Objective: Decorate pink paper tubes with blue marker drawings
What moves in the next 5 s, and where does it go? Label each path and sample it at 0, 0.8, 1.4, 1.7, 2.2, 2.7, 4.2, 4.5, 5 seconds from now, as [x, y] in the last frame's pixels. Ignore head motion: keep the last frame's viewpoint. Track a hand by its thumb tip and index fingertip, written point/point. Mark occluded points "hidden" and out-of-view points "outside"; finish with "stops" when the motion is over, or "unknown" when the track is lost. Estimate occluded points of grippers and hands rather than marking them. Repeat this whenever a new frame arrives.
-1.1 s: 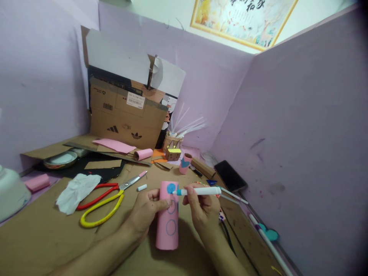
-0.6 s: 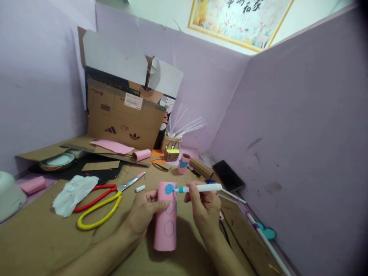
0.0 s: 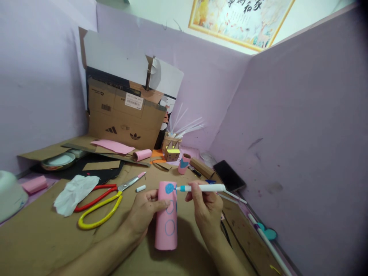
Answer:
large pink paper tube with blue circles: [167, 215] [167, 216] [169, 218] [175, 204] [167, 201] stops
white marker with blue tip: [201, 188] [202, 189] [186, 190] [196, 184] [202, 190] [195, 191] [196, 190] [195, 191] [199, 190]
left hand: [172, 203]/[171, 200] [173, 203]/[171, 200] [173, 205]/[173, 201] [182, 214]/[180, 200] [176, 208]/[173, 203] stops
right hand: [193, 185]/[188, 197] [194, 185]/[189, 187] [177, 199]/[180, 182] [183, 188]/[188, 176] [198, 184]/[189, 190] [187, 188]/[182, 192] [188, 187]/[184, 195] [187, 187]/[183, 196] [192, 185]/[187, 195]

